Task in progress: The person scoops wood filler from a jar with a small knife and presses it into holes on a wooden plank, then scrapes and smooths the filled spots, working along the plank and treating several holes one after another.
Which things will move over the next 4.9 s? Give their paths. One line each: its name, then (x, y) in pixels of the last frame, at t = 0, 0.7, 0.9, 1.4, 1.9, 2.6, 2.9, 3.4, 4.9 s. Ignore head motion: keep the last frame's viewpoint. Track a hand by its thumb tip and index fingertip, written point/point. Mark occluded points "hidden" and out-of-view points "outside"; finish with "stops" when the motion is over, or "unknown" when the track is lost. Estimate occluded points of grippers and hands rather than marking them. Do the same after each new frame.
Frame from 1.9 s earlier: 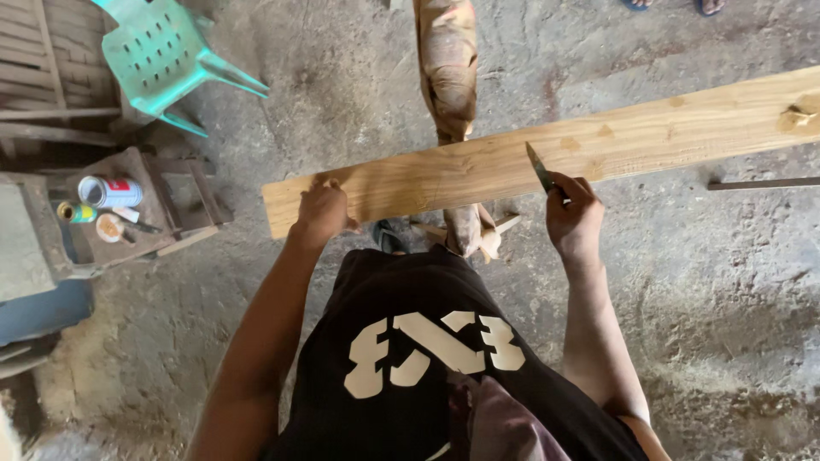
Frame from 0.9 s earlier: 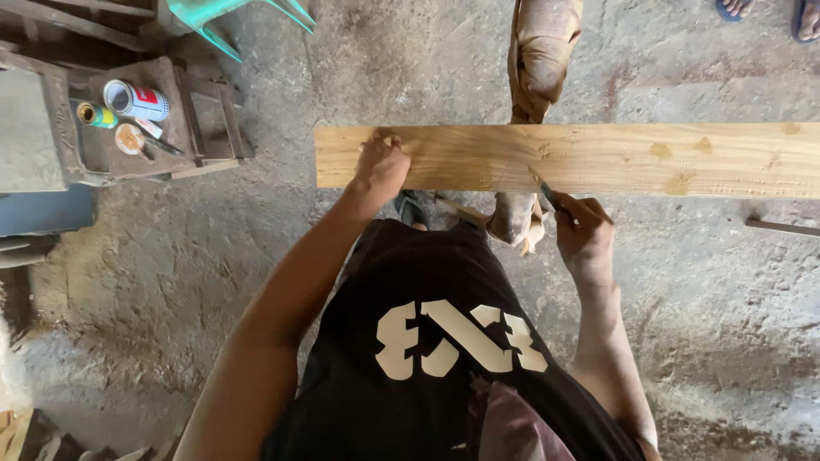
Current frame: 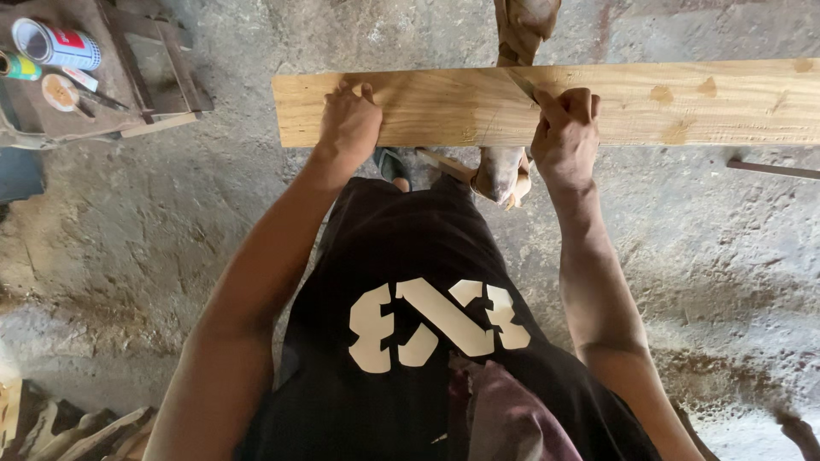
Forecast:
small knife with dark handle: (529, 91) (536, 106) (501, 103) (480, 129) (561, 129) (555, 155) (444, 174) (461, 145) (439, 131)
left hand: (365, 117)/(363, 77) (362, 117)/(357, 89) (360, 119)/(356, 86) (363, 122)/(357, 106) (354, 120)/(350, 99) (366, 148)/(358, 88) (354, 165)/(352, 101) (338, 167)/(343, 117) (346, 164)/(355, 120)
right hand: (548, 106)/(537, 93) (533, 117)/(531, 121) (509, 115)/(496, 107) (509, 141)/(492, 128) (573, 154)/(561, 137) (551, 187)/(547, 168) (456, 206)/(451, 187) (464, 167)/(466, 149) (438, 162)/(429, 142)

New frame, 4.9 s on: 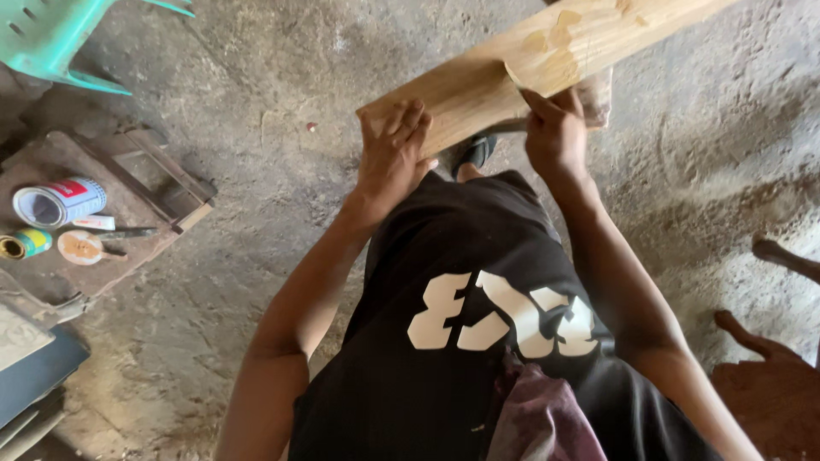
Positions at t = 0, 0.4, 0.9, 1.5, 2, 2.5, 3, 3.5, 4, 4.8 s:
small knife with dark handle: (519, 85) (496, 125) (561, 105) (579, 78) (585, 69) (531, 112) (584, 69) (572, 61) (583, 62) (587, 33)
left hand: (432, 163)/(426, 116) (431, 166)/(428, 115) (434, 161)/(427, 115) (444, 160)/(426, 113) (443, 157)/(425, 114) (442, 159)/(429, 115) (440, 155)/(426, 112) (442, 155)/(426, 113) (442, 155)/(425, 112) (399, 130)/(391, 135)
right hand: (529, 115)/(512, 100) (518, 135)/(504, 127) (580, 126)/(566, 111) (588, 96)/(577, 85) (577, 96)/(573, 96) (568, 111)/(550, 112) (596, 72)/(586, 96) (583, 79)/(570, 71) (589, 83)/(580, 73) (577, 54)/(576, 60)

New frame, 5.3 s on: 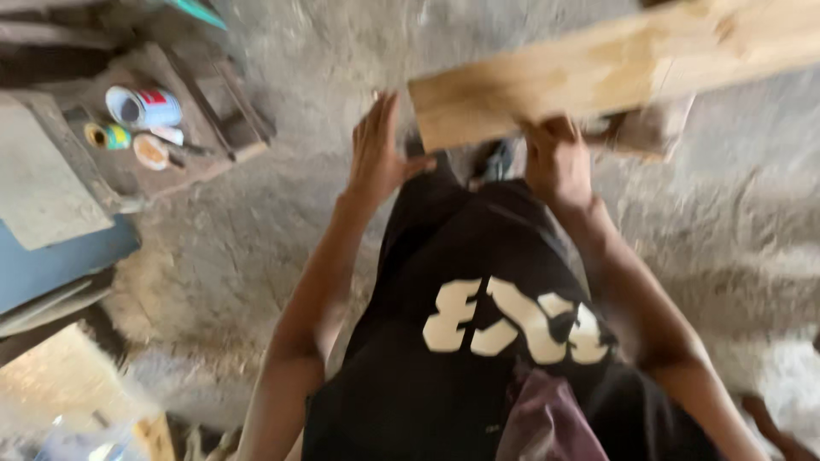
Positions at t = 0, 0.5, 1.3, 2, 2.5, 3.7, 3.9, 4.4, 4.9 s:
small knife with dark handle: (523, 123) (495, 94) (462, 117) (499, 142) (499, 148) (500, 144) (460, 162) (490, 144) (515, 156)
left hand: (433, 160)/(391, 91) (425, 153)/(418, 96) (390, 128)/(386, 99) (413, 117)/(417, 89) (410, 123)/(424, 92) (410, 131)/(427, 91) stops
right hand: (536, 135)/(518, 115) (519, 113)/(493, 91) (481, 138)/(469, 121) (515, 164)/(507, 147) (494, 175)/(488, 165) (509, 167)/(496, 154) (481, 182)/(470, 168) (498, 162)/(489, 152) (518, 178)/(512, 160)

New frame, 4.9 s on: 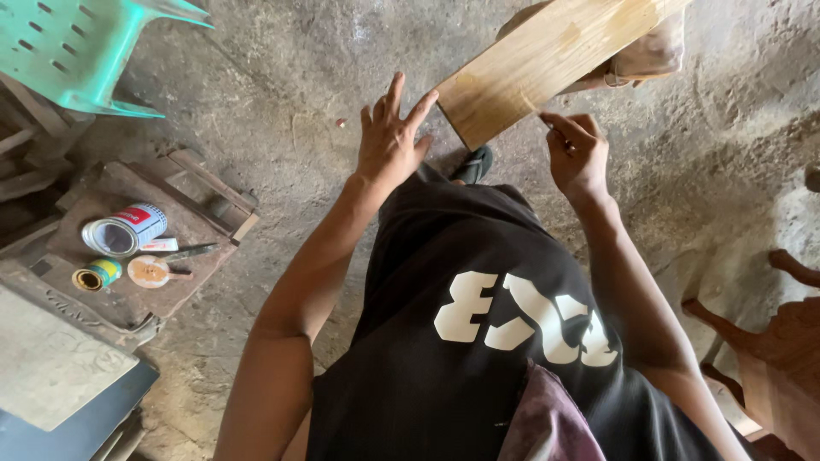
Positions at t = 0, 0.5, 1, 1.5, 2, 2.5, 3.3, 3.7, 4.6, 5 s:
small knife with dark handle: (539, 115) (541, 128) (543, 117) (489, 140) (499, 147) (471, 127) (467, 122) (507, 134) (633, 51) (642, 4)
left hand: (429, 139)/(433, 89) (425, 141)/(431, 89) (422, 139)/(432, 87) (422, 140)/(434, 87) (422, 141)/(434, 90) (419, 138)/(429, 89) (414, 134)/(417, 100) (399, 139)/(388, 146) (467, 115)/(464, 95) (531, 135)/(524, 137)
right hand: (549, 134)/(539, 120) (553, 147)/(546, 138) (550, 139)/(544, 157) (513, 161)/(499, 148) (513, 159)/(498, 149) (498, 133)/(478, 124) (487, 121)/(471, 113) (515, 160)/(504, 152) (631, 70)/(623, 65) (625, 36)/(628, 38)

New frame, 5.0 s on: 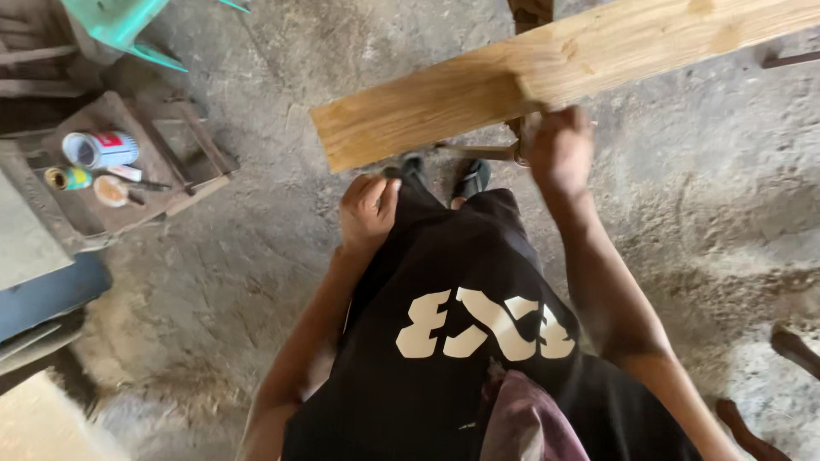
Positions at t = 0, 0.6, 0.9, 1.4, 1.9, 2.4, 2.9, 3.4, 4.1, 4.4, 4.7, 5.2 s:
small knife with dark handle: (536, 102) (531, 72) (557, 69) (393, 112) (398, 121) (405, 92) (510, 76) (504, 69) (516, 86) (583, 71) (525, 123) (679, 190)
left hand: (394, 182)/(388, 181) (404, 160)/(398, 163) (345, 150)/(340, 162) (315, 175)/(313, 170) (315, 190)/(314, 186) (323, 173)/(324, 176) (313, 158)/(314, 152) (318, 154)/(321, 150) (325, 142)/(328, 142) (321, 142)/(324, 137) (315, 133)/(312, 120) (434, 109)/(434, 89)
right hand: (516, 126)/(523, 128) (541, 91)/(548, 85) (542, 115)/(549, 99) (416, 113)/(398, 110) (418, 130)/(392, 131) (426, 136)/(401, 123) (531, 96)/(519, 78) (514, 91)/(498, 78) (533, 106)/(524, 109) (598, 82)/(588, 83) (548, 146)/(539, 132) (680, 209)/(686, 191)

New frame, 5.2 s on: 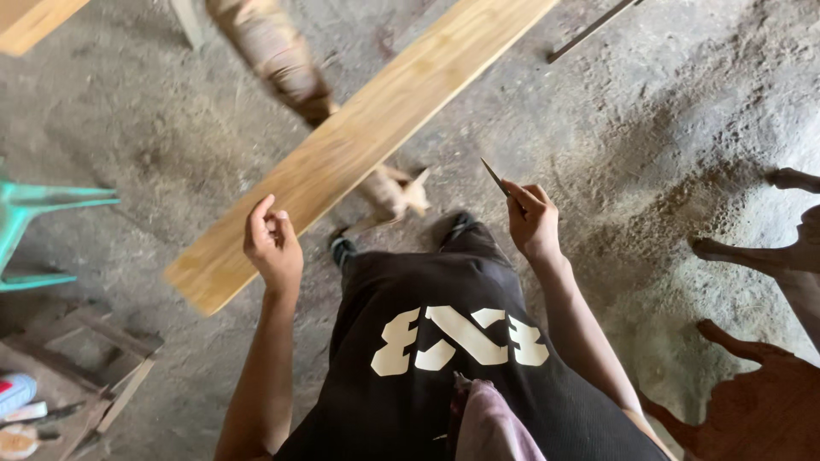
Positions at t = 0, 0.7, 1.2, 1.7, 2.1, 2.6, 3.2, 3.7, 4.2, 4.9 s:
small knife with dark handle: (501, 184) (655, 127) (648, 25) outside outside outside outside outside outside outside
left hand: (281, 213)/(272, 199) (520, 147)/(516, 123) (513, 5)/outside outside outside outside outside outside outside outside
right hand: (511, 197)/(505, 182) (662, 143)/(660, 134) (666, 30)/(655, 25) outside outside outside outside outside outside outside

